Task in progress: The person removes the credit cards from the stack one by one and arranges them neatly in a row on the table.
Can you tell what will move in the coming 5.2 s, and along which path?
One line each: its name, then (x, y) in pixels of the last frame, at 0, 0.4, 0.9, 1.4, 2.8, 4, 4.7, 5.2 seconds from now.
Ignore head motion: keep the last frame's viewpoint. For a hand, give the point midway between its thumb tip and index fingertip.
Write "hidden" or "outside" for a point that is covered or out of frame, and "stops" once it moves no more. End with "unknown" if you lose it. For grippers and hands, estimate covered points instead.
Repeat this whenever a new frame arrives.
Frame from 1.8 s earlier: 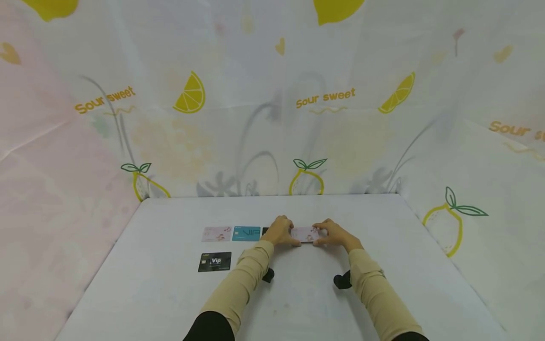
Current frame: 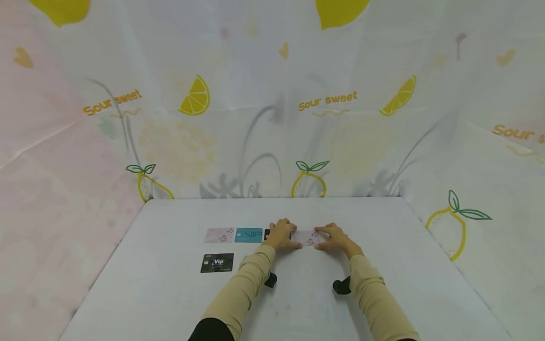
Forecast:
left hand: (295, 239) (294, 238) (290, 240) (288, 244) (283, 266) (246, 262) (225, 258) (217, 259)
right hand: (311, 239) (314, 238) (318, 238) (320, 241) (315, 266) (285, 265) (268, 262) (259, 260)

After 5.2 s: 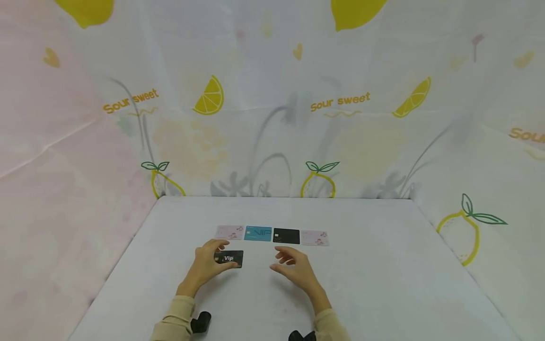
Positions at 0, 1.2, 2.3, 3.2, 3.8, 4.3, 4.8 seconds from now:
left hand: (227, 256) (215, 255) (216, 259) stops
right hand: (269, 258) (242, 252) (233, 260) stops

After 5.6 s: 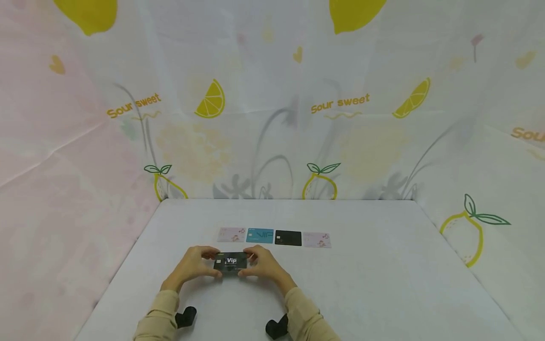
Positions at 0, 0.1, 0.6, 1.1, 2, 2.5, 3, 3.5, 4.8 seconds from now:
black VIP card: (231, 261) (231, 262) (235, 262) (243, 263) (251, 263) (257, 262) (267, 262) (276, 263) (295, 262)
left hand: (215, 266) (215, 266) (220, 267) (227, 267) (236, 267) (243, 268) (252, 267) (261, 267) (280, 267)
right hand: (237, 264) (237, 264) (241, 265) (249, 265) (258, 265) (263, 265) (272, 266) (281, 266) (301, 265)

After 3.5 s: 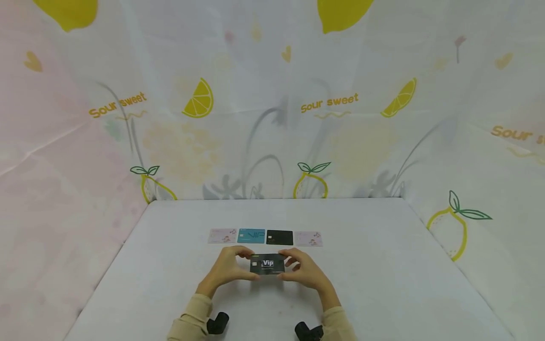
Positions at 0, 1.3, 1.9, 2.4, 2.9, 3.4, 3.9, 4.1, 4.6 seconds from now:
black VIP card: (267, 263) (287, 262) (295, 261) (301, 260) (309, 258) (319, 255) (326, 253) (329, 252) (337, 251)
left hand: (252, 268) (272, 267) (280, 264) (286, 263) (294, 261) (305, 259) (312, 256) (315, 255) (323, 254)
right hand: (273, 266) (293, 264) (301, 263) (307, 262) (316, 261) (325, 257) (334, 255) (336, 255) (343, 254)

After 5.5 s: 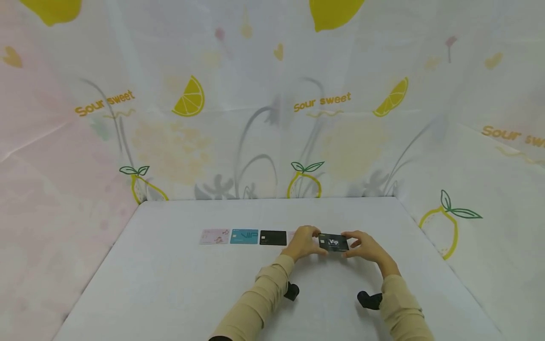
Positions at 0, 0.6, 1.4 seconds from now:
left hand: (320, 246) (317, 242) (310, 242)

